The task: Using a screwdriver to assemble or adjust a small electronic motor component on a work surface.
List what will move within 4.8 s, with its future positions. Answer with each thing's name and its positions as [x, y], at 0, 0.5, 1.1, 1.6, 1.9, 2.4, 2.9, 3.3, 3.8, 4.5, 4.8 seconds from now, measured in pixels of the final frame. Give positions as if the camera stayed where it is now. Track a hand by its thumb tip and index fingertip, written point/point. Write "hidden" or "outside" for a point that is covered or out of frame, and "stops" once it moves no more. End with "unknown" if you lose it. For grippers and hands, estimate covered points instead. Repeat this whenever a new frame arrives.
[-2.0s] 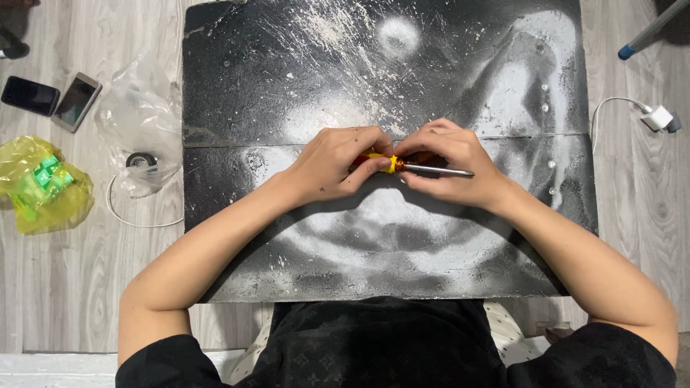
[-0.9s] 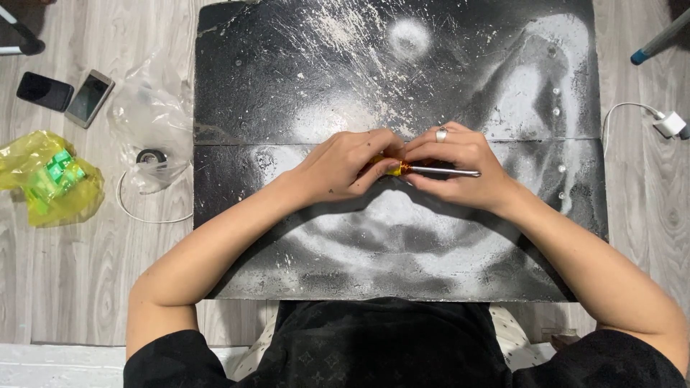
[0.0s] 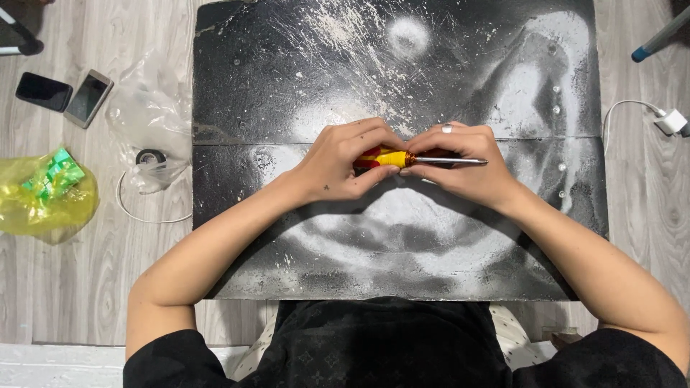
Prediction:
yellow and red screwdriver: [403, 158] [402, 160] [400, 166] [398, 158] [399, 164] [399, 171] [407, 177] [407, 174] [401, 160] [398, 138] [395, 136]
copper-wound motor armature: [433, 155] [433, 155] [431, 163] [433, 166] [433, 159] [432, 162] [441, 161] [447, 164] [432, 182] [436, 162] [442, 153]
left hand: [398, 165]/[402, 149] [394, 156]/[404, 148] [399, 175]/[400, 155] [403, 161]/[401, 146] [402, 167]/[402, 151] [399, 168]/[384, 164] [403, 173]/[400, 170] [399, 172]/[401, 170] [394, 159]/[394, 159] [395, 143]/[403, 136] [390, 138]/[397, 129]
right hand: [407, 167]/[410, 156] [406, 167]/[407, 154] [402, 173]/[405, 157] [406, 166]/[410, 152] [406, 164]/[414, 146] [398, 163]/[404, 143] [419, 156]/[433, 149] [424, 166]/[434, 156] [409, 178]/[416, 168] [414, 155]/[416, 149] [423, 154]/[424, 137]

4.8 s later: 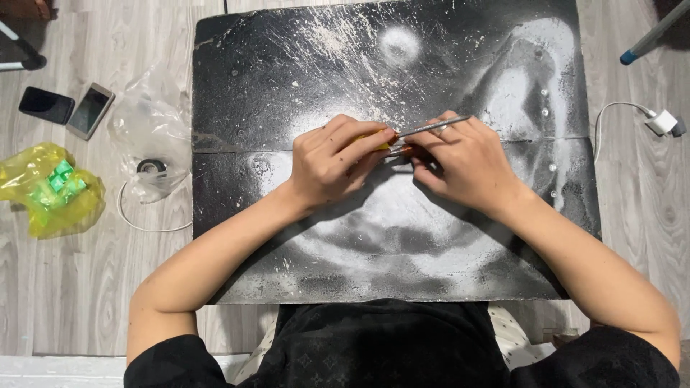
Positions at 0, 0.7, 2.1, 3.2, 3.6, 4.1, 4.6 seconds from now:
yellow and red screwdriver: [389, 139] [318, 87] [211, 40] [391, 136] [399, 151] [399, 163] [394, 146]
copper-wound motor armature: [437, 155] [481, 127] hidden [507, 136] stops
left hand: [385, 142]/[391, 133] [331, 89]/[318, 71] [211, 42]/[200, 24] [391, 141]/[393, 128] [397, 158]/[402, 140] [402, 166]/[402, 151] [394, 152]/[397, 138]
right hand: [418, 157]/[418, 140] [465, 137]/[472, 122] [494, 133]/[482, 63] [413, 163]/[396, 158] [427, 151]/[412, 152] [423, 159]/[415, 155] [422, 168]/[409, 161]

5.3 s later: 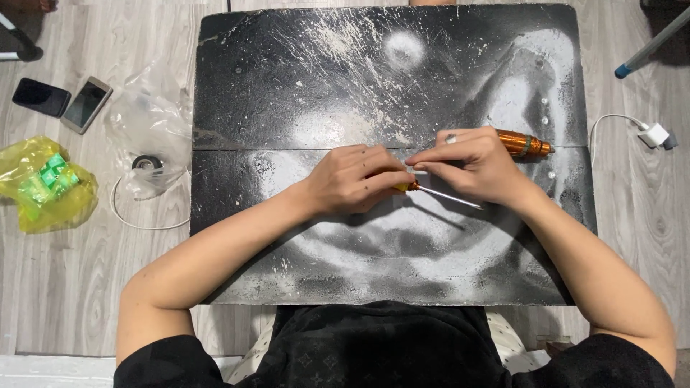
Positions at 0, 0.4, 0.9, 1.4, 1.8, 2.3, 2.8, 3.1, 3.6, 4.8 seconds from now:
yellow and red screwdriver: [405, 184] [401, 173] [391, 146] [387, 143] [384, 139] [388, 143] [398, 163] [408, 184] [402, 173] [387, 138]
left hand: [406, 185]/[411, 176] [404, 174]/[404, 159] [392, 150]/[392, 137] [382, 145]/[389, 135] [383, 142]/[385, 130] [388, 147]/[391, 133] [400, 166]/[404, 151] [409, 188]/[414, 172] [406, 180]/[412, 153] [388, 143]/[390, 128]
right hand: [422, 164]/[413, 163] [423, 165]/[420, 166] [417, 182]/[407, 177] [418, 175]/[410, 175] [414, 183]/[404, 177] [417, 178]/[399, 171] [434, 148]/[406, 149] [428, 144]/[419, 139] [431, 155]/[451, 164] [424, 166]/[412, 161]

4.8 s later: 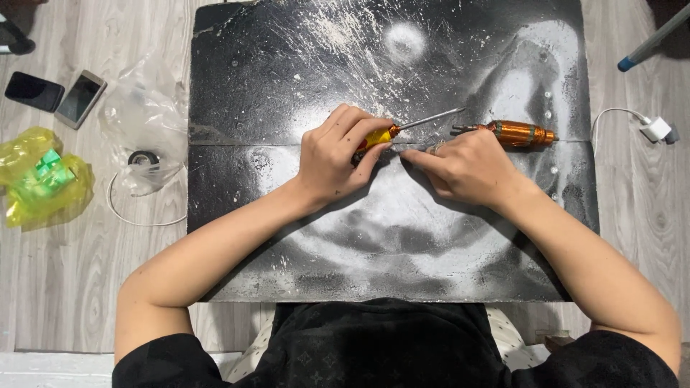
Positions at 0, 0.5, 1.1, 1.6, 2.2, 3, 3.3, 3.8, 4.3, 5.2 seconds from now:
yellow and red screwdriver: [387, 133] [384, 131] [406, 186] [401, 172] [399, 164] [397, 148] [402, 171] [403, 181] [401, 181] [392, 161]
left hand: [388, 138]/[390, 123] [386, 135]/[386, 122] [405, 188]/[410, 178] [404, 179]/[410, 150] [402, 167]/[401, 159] [397, 154]/[401, 138] [403, 179]/[408, 160] [404, 187]/[410, 160] [404, 189]/[400, 171] [395, 163]/[391, 156]
right hand: [424, 161]/[412, 156] [428, 154]/[411, 154] [433, 146]/[418, 148] [426, 152]/[430, 155] [426, 160]/[428, 162] [416, 164]/[411, 166] [418, 151]/[412, 153] [416, 161]/[429, 162] [418, 163]/[441, 167] [419, 175]/[423, 170]

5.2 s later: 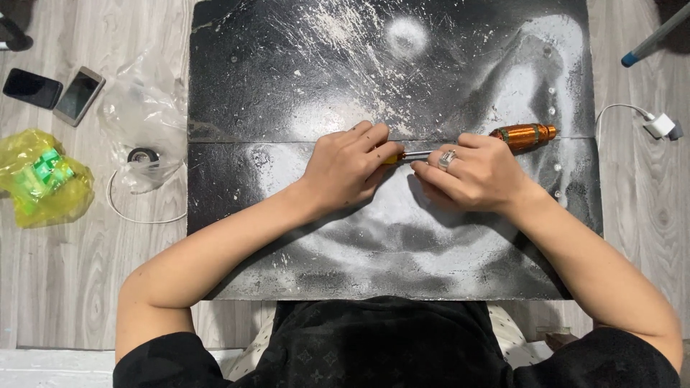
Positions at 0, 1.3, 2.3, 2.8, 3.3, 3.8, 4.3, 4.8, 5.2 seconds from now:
yellow and red screwdriver: [394, 157] [404, 166] [397, 159] [384, 139] [380, 136] [379, 130] [379, 126] [355, 95] [348, 87]
copper-wound motor armature: [512, 139] [512, 139] [512, 139] [512, 139] [512, 139] [521, 139] [527, 138] [520, 137] [516, 133]
left hand: [397, 160]/[393, 153] [408, 172]/[415, 159] [403, 162]/[399, 154] [392, 152]/[387, 142] [392, 155]/[387, 142] [390, 151]/[384, 139] [377, 134]/[376, 133] [361, 102]/[357, 95] [353, 89]/[344, 90]
right hand: [421, 172]/[425, 167] [423, 151]/[412, 151] [426, 163]/[425, 165] [426, 153]/[424, 153] [446, 145]/[443, 139] [464, 139]/[455, 125] [475, 144]/[469, 128] [467, 141]/[464, 123] [468, 139]/[461, 121]

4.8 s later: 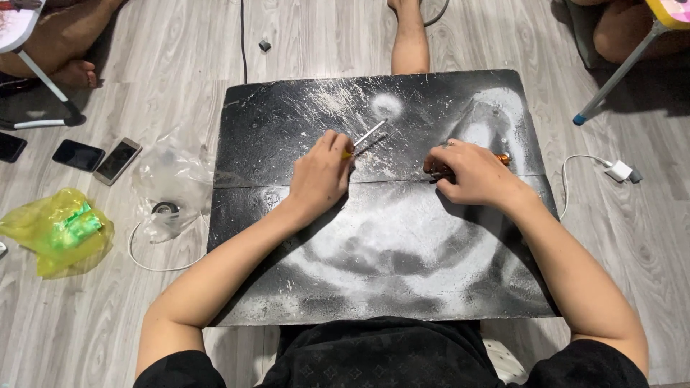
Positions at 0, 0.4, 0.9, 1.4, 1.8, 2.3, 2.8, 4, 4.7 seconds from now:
yellow and red screwdriver: [347, 152] [341, 146] [335, 140] [337, 141] [338, 141] [340, 141] [366, 164] [372, 169] [371, 168]
left hand: [352, 158]/[348, 152] [345, 148]/[338, 149] [339, 143]/[325, 142] [341, 145]/[327, 144] [343, 145]/[329, 145] [344, 146]/[332, 145] [369, 165]/[360, 168] [372, 174]/[372, 163] [373, 172]/[375, 160]
right hand: [442, 183]/[437, 169] [442, 182]/[435, 168] [445, 183]/[438, 170] [426, 178]/[429, 176] [400, 186]/[405, 186] [406, 199]/[412, 200] [404, 186]/[399, 171] [398, 218]/[381, 216] [405, 188]/[398, 196]

